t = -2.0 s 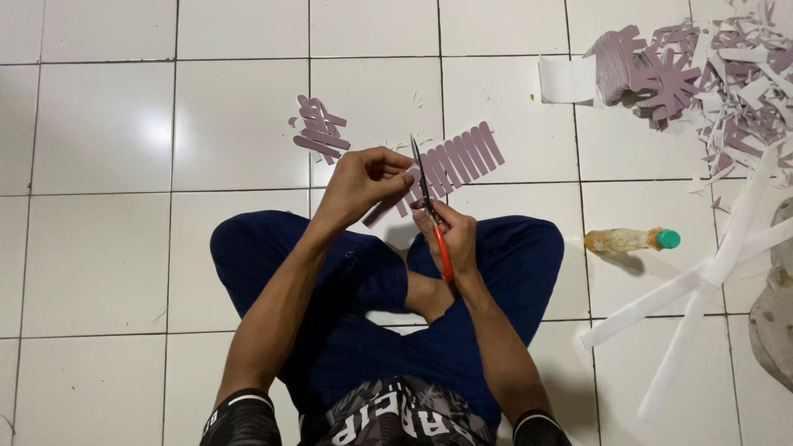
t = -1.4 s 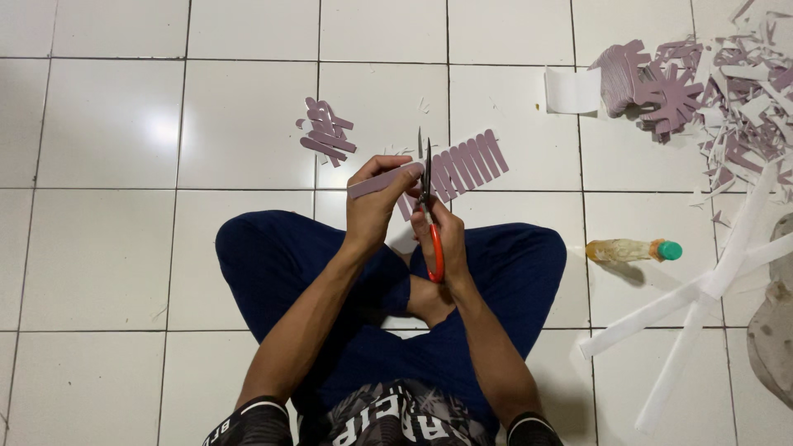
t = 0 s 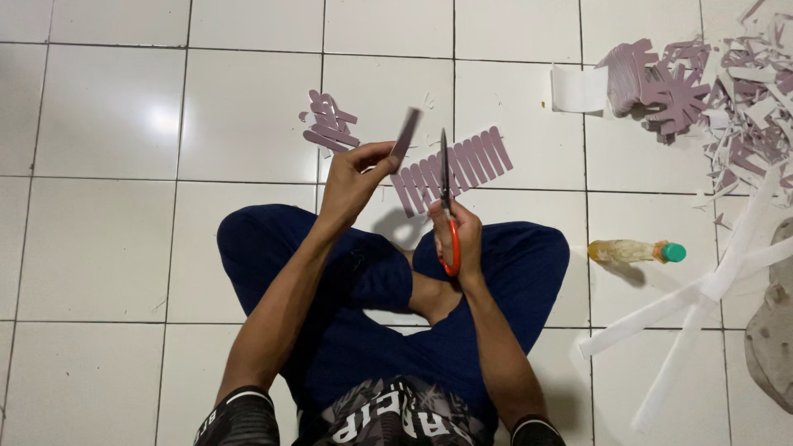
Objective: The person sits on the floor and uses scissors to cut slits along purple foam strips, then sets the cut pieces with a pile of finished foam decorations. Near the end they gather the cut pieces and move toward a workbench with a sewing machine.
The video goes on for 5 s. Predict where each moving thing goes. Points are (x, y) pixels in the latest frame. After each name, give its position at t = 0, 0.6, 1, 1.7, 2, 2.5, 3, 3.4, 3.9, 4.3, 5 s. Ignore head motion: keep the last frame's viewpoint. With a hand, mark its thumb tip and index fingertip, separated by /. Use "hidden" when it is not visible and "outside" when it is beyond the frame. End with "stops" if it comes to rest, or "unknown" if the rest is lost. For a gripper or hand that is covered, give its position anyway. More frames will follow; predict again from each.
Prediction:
orange-handled scissors: (447, 206) (456, 206) (448, 214) (423, 219) (433, 210) (446, 210) (440, 204) (440, 216) (438, 204) (434, 204) (430, 210)
comb-shaped purple foam sheet: (452, 170) (452, 170) (462, 166) (461, 162) (468, 168) (459, 171) stops
purple foam strip: (404, 139) (333, 123) hidden hidden hidden hidden hidden hidden hidden hidden hidden
purple foam strip: hidden hidden hidden hidden hidden (415, 193) (419, 205) (396, 201) (402, 188) (391, 174) (404, 137)
left hand: (396, 160)/(401, 144) (351, 144)/(340, 135) (409, 164)/(403, 156) (405, 160)/(406, 154) (419, 169)/(418, 165) (413, 168)/(418, 160) (426, 174)/(425, 165) (416, 179)/(420, 166) (426, 177)/(425, 166) (419, 176)/(408, 156) (408, 164)/(405, 146)
right hand: (434, 207)/(430, 221) (450, 203)/(435, 211) (433, 210)/(433, 225) (410, 222)/(415, 208) (419, 211)/(415, 212) (431, 209)/(428, 224) (424, 209)/(428, 208) (423, 216)/(425, 211) (421, 202)/(421, 200) (420, 205)/(414, 203) (416, 212)/(416, 216)

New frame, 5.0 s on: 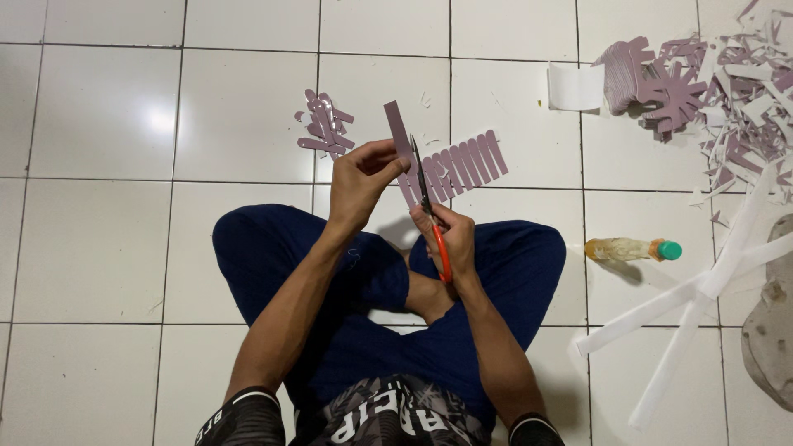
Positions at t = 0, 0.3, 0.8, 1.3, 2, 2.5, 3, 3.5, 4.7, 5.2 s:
orange-handled scissors: (428, 209) (428, 211) (448, 206) (455, 203) (448, 203) (441, 202) (442, 204) (432, 217) (443, 211) (438, 209)
comb-shaped purple foam sheet: (455, 170) (455, 170) (455, 170) (455, 170) (457, 162) (432, 163) (431, 165) (429, 156) (438, 148) (438, 148)
purple foam strip: (400, 136) (403, 137) (340, 121) (347, 115) stops
left hand: (405, 163)/(402, 146) (405, 164)/(403, 144) (320, 118)/(299, 88) (343, 157)/(336, 144) (409, 169)/(406, 160) (387, 163)/(387, 145) (401, 181)/(383, 151) (384, 158)/(385, 151) (412, 167)/(411, 158) (424, 179)/(421, 170)
right hand: (413, 212)/(413, 216) (413, 213)/(414, 223) (440, 202)/(428, 211) (450, 200)/(436, 209) (442, 198)/(431, 208) (424, 202)/(422, 205) (424, 204)/(422, 204) (420, 215)/(422, 229) (427, 212)/(426, 217) (420, 214)/(427, 202)

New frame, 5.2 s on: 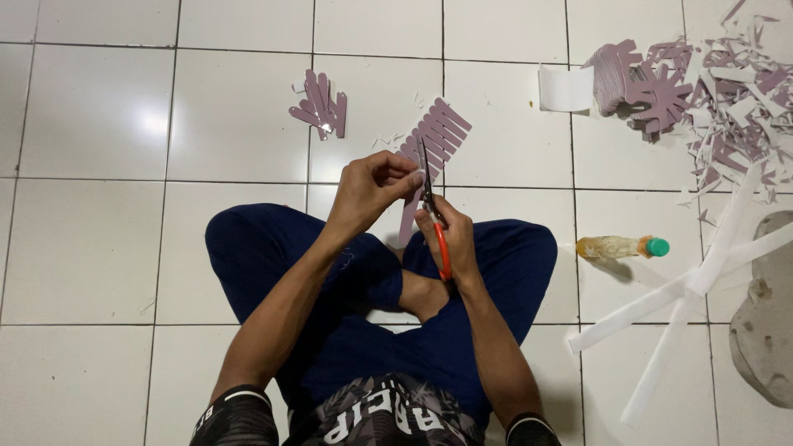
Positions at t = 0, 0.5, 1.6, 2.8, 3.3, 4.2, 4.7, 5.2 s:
orange-handled scissors: (431, 208) (428, 209) (414, 208) (453, 200) (449, 208) (417, 220) (425, 215) (427, 211)
comb-shaped purple foam sheet: (431, 146) (431, 146) (431, 146) (431, 146) (439, 136) (448, 156) (456, 174) (420, 161)
purple foam strip: (410, 209) (392, 192) (377, 141) (325, 108) hidden hidden hidden hidden
left hand: (417, 178)/(414, 170) (398, 181)/(392, 151) (392, 166)/(386, 154) (332, 129)/(322, 114) (405, 158)/(400, 148) (396, 161)/(396, 147) (410, 172)/(411, 162) (411, 177)/(409, 168)
right hand: (414, 212)/(420, 201) (413, 210)/(409, 209) (399, 209)/(401, 220) (453, 197)/(435, 214) (441, 199)/(431, 215) (403, 222)/(407, 209) (409, 215)/(411, 225) (411, 215)/(413, 207)

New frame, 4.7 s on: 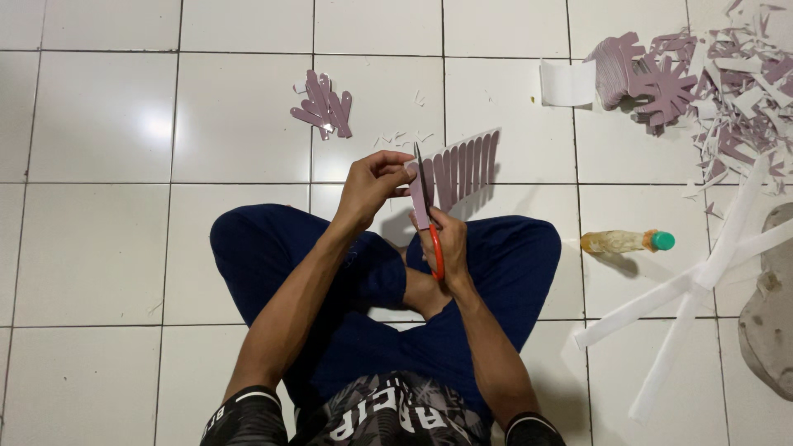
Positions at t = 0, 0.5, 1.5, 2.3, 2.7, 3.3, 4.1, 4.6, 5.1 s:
orange-handled scissors: (428, 213) (429, 209) (425, 200) (420, 206) (422, 205) (449, 198) (446, 200) (415, 215) (428, 203)
comb-shaped purple foam sheet: (458, 171) (422, 159) (422, 159) (422, 159) (422, 159) (422, 159) (417, 163) (434, 132) (466, 154)
purple foam strip: hidden (408, 204) (390, 182) (384, 138) (392, 131) (320, 112) hidden hidden hidden
left hand: (412, 170)/(413, 160) (412, 174)/(411, 165) (413, 171)/(411, 161) (397, 163)/(393, 148) (393, 161)/(385, 142) (305, 101)/(276, 76) (387, 161)/(383, 153) (383, 143)/(384, 137) (408, 160)/(410, 155)
right hand: (411, 213)/(414, 222) (414, 213)/(416, 204) (410, 197)/(412, 191) (404, 206)/(407, 217) (407, 208)/(411, 226) (447, 196)/(431, 212) (442, 195)/(430, 211) (404, 220)/(401, 214) (409, 204)/(408, 190)

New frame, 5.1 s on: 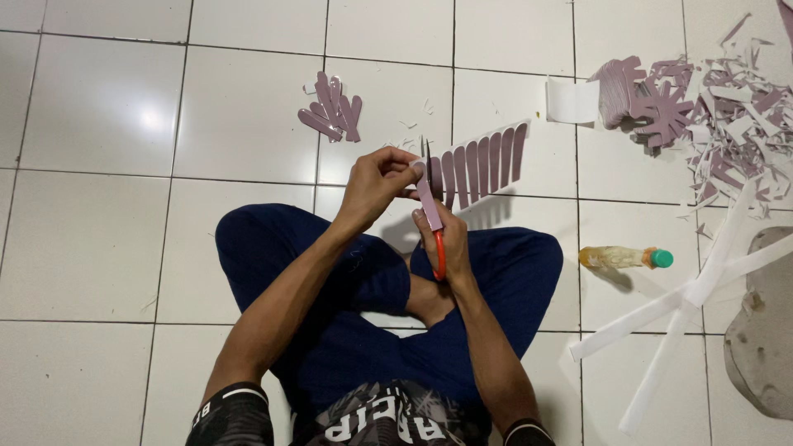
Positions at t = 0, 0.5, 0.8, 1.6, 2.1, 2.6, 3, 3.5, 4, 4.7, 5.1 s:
orange-handled scissors: (434, 211) (435, 215) (444, 215) (437, 217) (433, 204) (425, 209) (421, 212) (449, 210) (453, 213) (452, 214) (439, 223)
comb-shaped purple foam sheet: (477, 165) (480, 177) (468, 176) (468, 176) (468, 176) (468, 176) (468, 176) (468, 176) (468, 176) (455, 173) (434, 165)
purple foam strip: hidden hidden (415, 199) (398, 204) (394, 188) (385, 156) (393, 141) (378, 135) (346, 124) stops
left hand: (417, 167)/(418, 163) (421, 174)/(422, 169) (416, 173)/(417, 164) (413, 182)/(418, 172) (418, 181)/(417, 170) (405, 174)/(397, 160) (400, 168)/(398, 152) (367, 147)/(370, 118) (342, 117)/(334, 103) (419, 167)/(416, 158) (399, 156)/(398, 150)
right hand: (415, 211)/(413, 197) (417, 216)/(415, 202) (430, 215)/(422, 220) (421, 217)/(422, 206) (419, 201)/(415, 201) (411, 211)/(410, 215) (409, 216)/(410, 226) (442, 209)/(431, 221) (450, 211)/(434, 223) (452, 209)/(432, 220) (427, 221)/(418, 230)

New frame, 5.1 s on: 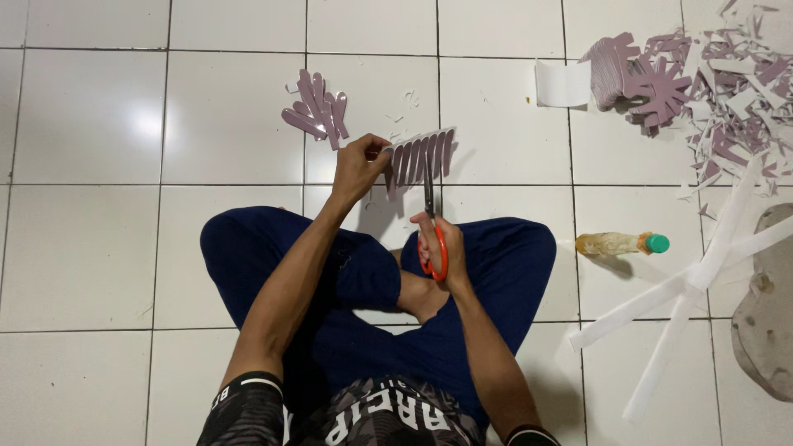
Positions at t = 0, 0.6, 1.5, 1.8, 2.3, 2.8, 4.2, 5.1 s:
orange-handled scissors: (431, 217) (424, 211) (428, 207) (430, 206) (428, 205) (424, 201) (444, 208) (440, 211)
comb-shaped purple foam sheet: (420, 159) (462, 159) (392, 147) stops
purple foam strip: hidden hidden (408, 201) (412, 208) (391, 187) (384, 183) (352, 125) hidden
left hand: (388, 150)/(387, 145) (404, 158)/(406, 152) (409, 172)/(410, 161) (415, 179)/(416, 167) (412, 194)/(404, 156) (409, 178)/(410, 163) (332, 127)/(320, 84) (369, 136)/(365, 118)
right hand: (419, 215)/(411, 225) (408, 214)/(413, 197) (415, 212)/(415, 199) (415, 207)/(419, 194) (412, 206)/(408, 202) (412, 205)/(412, 199) (440, 209)/(426, 216) (440, 207)/(419, 214)

